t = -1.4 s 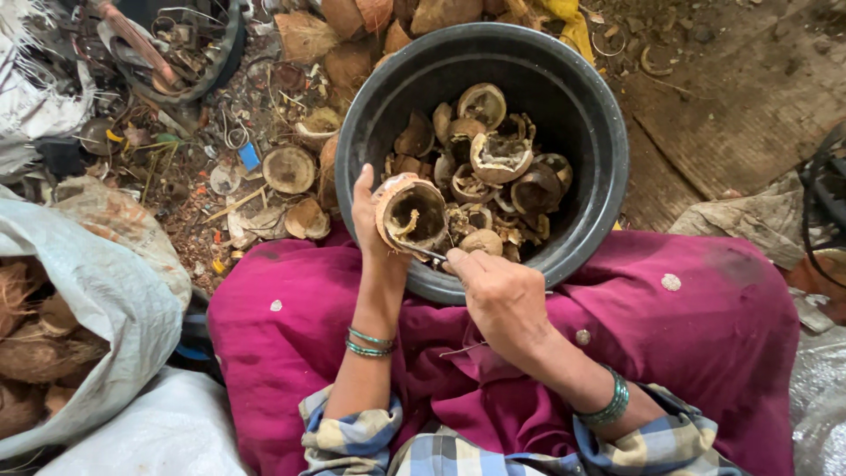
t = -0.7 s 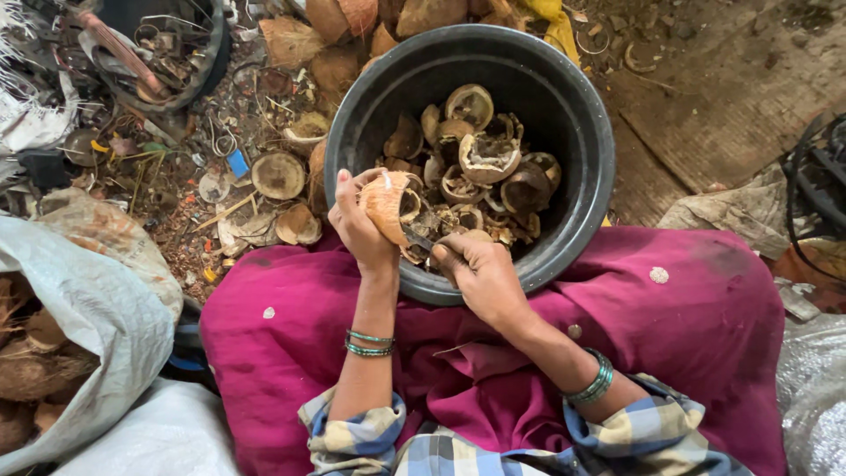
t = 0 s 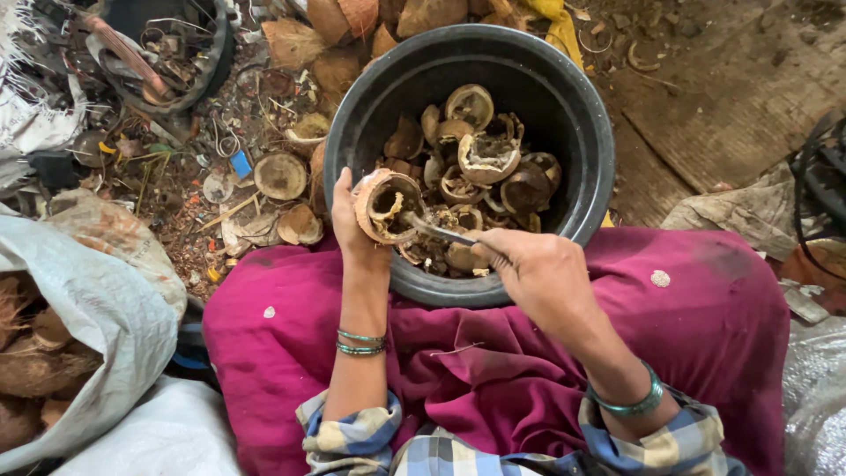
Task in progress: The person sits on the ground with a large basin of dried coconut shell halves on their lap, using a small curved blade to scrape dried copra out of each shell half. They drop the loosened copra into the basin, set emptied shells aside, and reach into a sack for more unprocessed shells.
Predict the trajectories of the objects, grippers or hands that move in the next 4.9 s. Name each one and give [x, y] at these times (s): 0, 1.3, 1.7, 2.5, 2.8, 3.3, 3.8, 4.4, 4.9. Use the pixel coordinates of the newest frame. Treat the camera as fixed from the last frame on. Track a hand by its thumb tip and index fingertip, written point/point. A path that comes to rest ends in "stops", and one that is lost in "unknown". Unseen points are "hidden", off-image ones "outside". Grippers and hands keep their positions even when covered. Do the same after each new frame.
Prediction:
coconut shell half: [389, 206] [394, 207] [394, 206] [395, 227] [394, 227] [404, 223] [394, 210] [402, 227] [401, 225]
small curved metal blade: [443, 234] [411, 241] [425, 230] [411, 263] [412, 265] [415, 257] [412, 242] [418, 256] [410, 253]
left hand: [340, 173]/[379, 171] [351, 181]/[382, 174] [350, 171]/[382, 168] [349, 169]/[390, 186] [349, 170]/[390, 184] [368, 180]/[403, 187] [352, 181]/[381, 180] [349, 169]/[396, 183] [357, 174]/[404, 188]
right hand: [480, 250]/[473, 236] [431, 255]/[432, 252] [448, 246]/[447, 249] [448, 281]/[435, 265] [442, 282]/[435, 267] [441, 274]/[439, 269] [433, 252]/[440, 254] [457, 266]/[445, 264] [433, 273]/[441, 274]

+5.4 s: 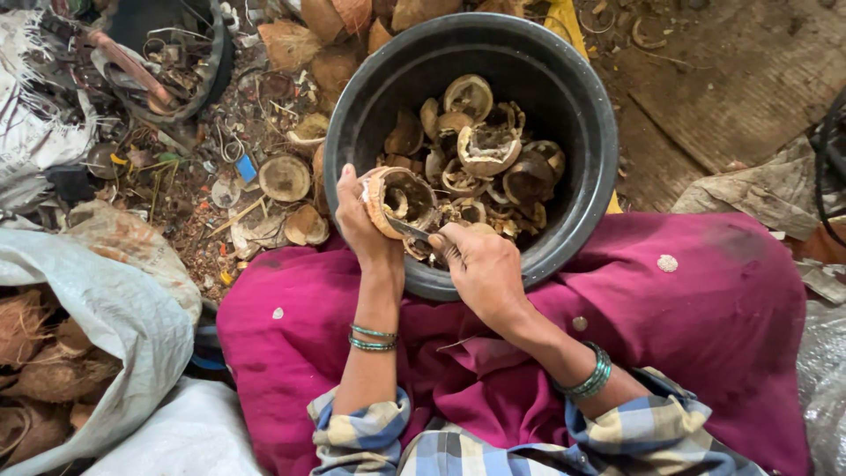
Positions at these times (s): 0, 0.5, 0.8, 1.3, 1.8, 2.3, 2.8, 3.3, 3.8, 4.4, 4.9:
coconut shell half: [397, 202] [410, 208] [391, 211] [413, 241] [422, 224] [394, 228] [434, 252] [403, 224] [397, 238] [416, 226] [393, 219]
small curved metal blade: [414, 233] [462, 215] [454, 225] [440, 276] [438, 247] [448, 242] [448, 279] [437, 231] [415, 274] [444, 243] [450, 219]
left hand: [341, 174]/[380, 170] [374, 166]/[398, 176] [339, 167]/[380, 175] [371, 171]/[424, 200] [374, 169]/[418, 185] [327, 174]/[388, 187] [410, 190]/[449, 219] [334, 174]/[397, 183] [333, 181]/[395, 196] [373, 194]/[407, 189] [323, 181]/[380, 182]
right hand: [432, 239]/[443, 242] [473, 228]/[477, 230] [482, 236]/[481, 235] [476, 291]/[473, 288] [452, 264]/[449, 260] [493, 256]/[481, 253] [469, 304]/[470, 301] [473, 256]/[467, 251] [444, 293]/[442, 287] [441, 249]/[446, 242] [474, 235]/[476, 223]

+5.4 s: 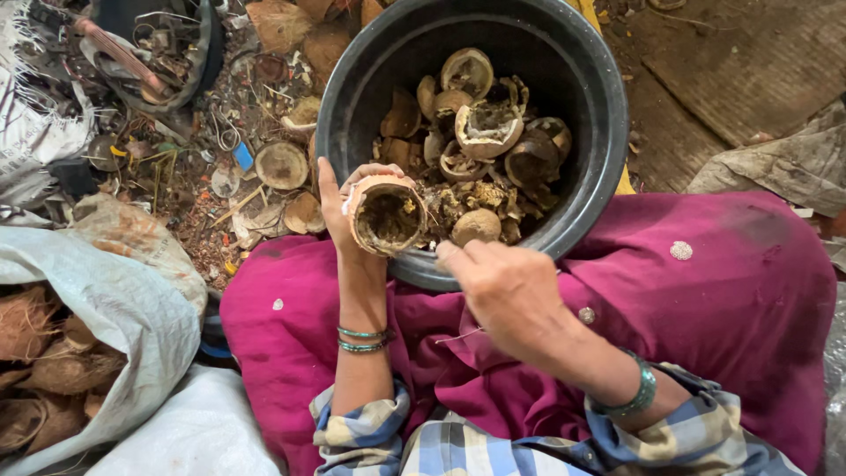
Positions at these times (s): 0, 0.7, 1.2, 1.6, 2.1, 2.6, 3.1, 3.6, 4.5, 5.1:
coconut shell half: [387, 214] [418, 220] [385, 209] [397, 219] [414, 214] [416, 220] [389, 219] [395, 221] [412, 201] [410, 220]
small curved metal blade: [423, 253] [440, 229] [428, 230] [406, 250] [439, 227] [430, 235] [415, 236] [412, 236] [431, 219] [434, 257]
left hand: [317, 162]/[381, 173] [346, 172]/[415, 181] [323, 169]/[377, 170] [317, 177]/[385, 178] [342, 185]/[400, 175] [363, 161]/[407, 172] [334, 170]/[369, 180] [333, 173]/[376, 181] [364, 162]/[411, 164] [357, 159]/[404, 174]
right hand: [462, 270]/[445, 250] [460, 246]/[458, 247] [459, 246]/[467, 249] [428, 266]/[445, 268] [460, 235]/[456, 235] [463, 251]/[455, 227] [449, 245]/[459, 246] [444, 245]/[453, 252] [474, 235]/[465, 218] [465, 270]/[476, 265]

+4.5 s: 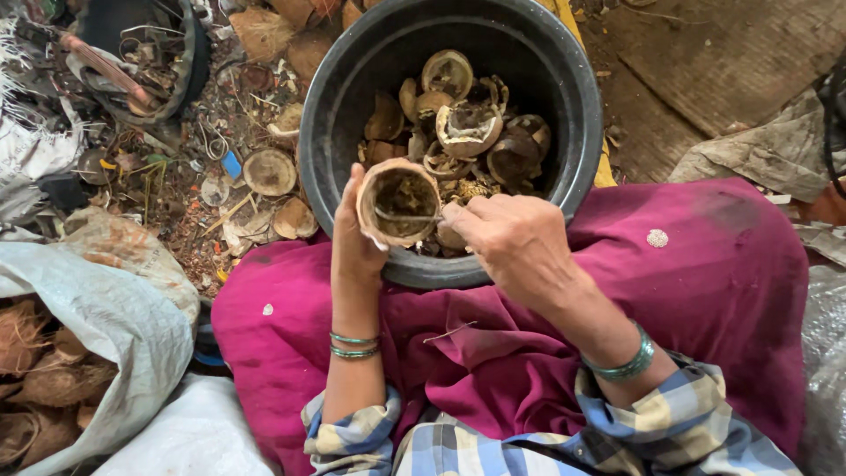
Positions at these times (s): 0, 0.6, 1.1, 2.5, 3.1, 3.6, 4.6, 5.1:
coconut shell half: [399, 202] [398, 221] [396, 226] [402, 226] [400, 221] [403, 207] [395, 218] [419, 221]
small curved metal blade: [415, 218] [420, 256] [418, 262] [412, 259] [410, 250] [424, 235] [411, 256] [427, 257]
left hand: [349, 165]/[397, 165] [343, 162]/[390, 176] [327, 167]/[386, 183] [317, 173]/[395, 184] [314, 170]/[388, 178] [336, 176]/[399, 177] [303, 174]/[385, 178] [361, 169]/[427, 190]
right hand: [459, 232]/[449, 216] [450, 267]/[462, 262] [455, 269]/[451, 264] [445, 268]/[451, 269] [433, 259]/[450, 260] [448, 250]/[450, 248] [443, 266]/[442, 267] [451, 267]/[451, 267]

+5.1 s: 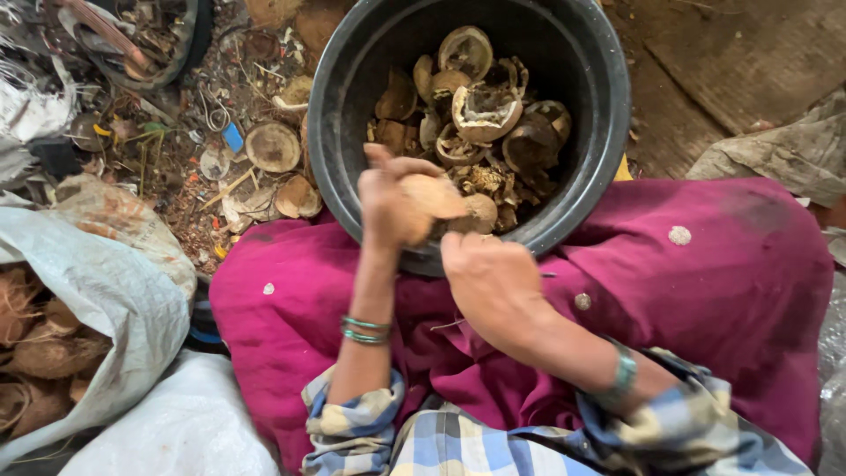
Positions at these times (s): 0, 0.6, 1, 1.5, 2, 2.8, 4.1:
coconut shell half: [428, 206] [392, 192] [401, 199] [406, 193] [400, 194] [407, 189] [391, 196]
small curved metal blade: [434, 243] [425, 223] [407, 230] [408, 217] [405, 225] [420, 206] [423, 231]
left hand: [372, 149]/[437, 175] [309, 151]/[375, 148] [317, 163]/[384, 158] [324, 171]/[384, 156] [330, 165]/[388, 155] [319, 161]/[381, 152] [313, 162]/[372, 156]
right hand: [458, 255]/[457, 255] [466, 243]/[459, 239] [431, 249]/[438, 246] [430, 226]/[440, 232] [432, 243]/[438, 241] [431, 217]/[449, 218] [465, 247]/[450, 231]

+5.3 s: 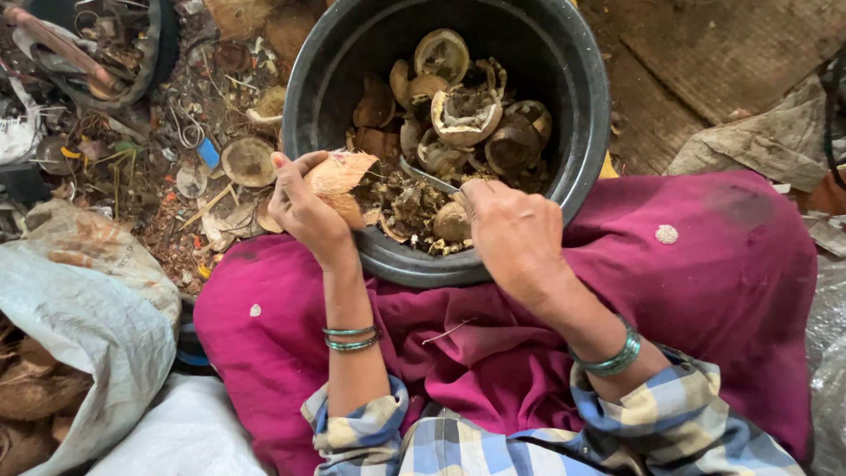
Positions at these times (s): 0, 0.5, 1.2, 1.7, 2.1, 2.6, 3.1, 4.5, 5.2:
coconut shell half: [338, 188] [327, 202] [392, 203] [398, 209] [387, 203] [403, 213] [379, 202] [402, 220] [391, 205]
small curved metal blade: [432, 181] [397, 209] [422, 190] [433, 190] [427, 185] [428, 197] [419, 196] [426, 220] [421, 222]
left hand: [275, 163]/[324, 158] [257, 179]/[307, 163] [309, 170]/[370, 167] [317, 158]/[377, 171] [308, 162]/[369, 166] [334, 150]/[393, 175] [309, 154]/[368, 163] [332, 157]/[398, 179] [316, 166]/[377, 169]
right hand: [464, 202]/[470, 197] [448, 233]/[427, 201] [455, 224]/[447, 187] [466, 216]/[458, 184] [468, 217]/[458, 180] [462, 229]/[453, 190] [465, 224]/[453, 188] [451, 246]/[452, 211] [457, 236]/[439, 212]

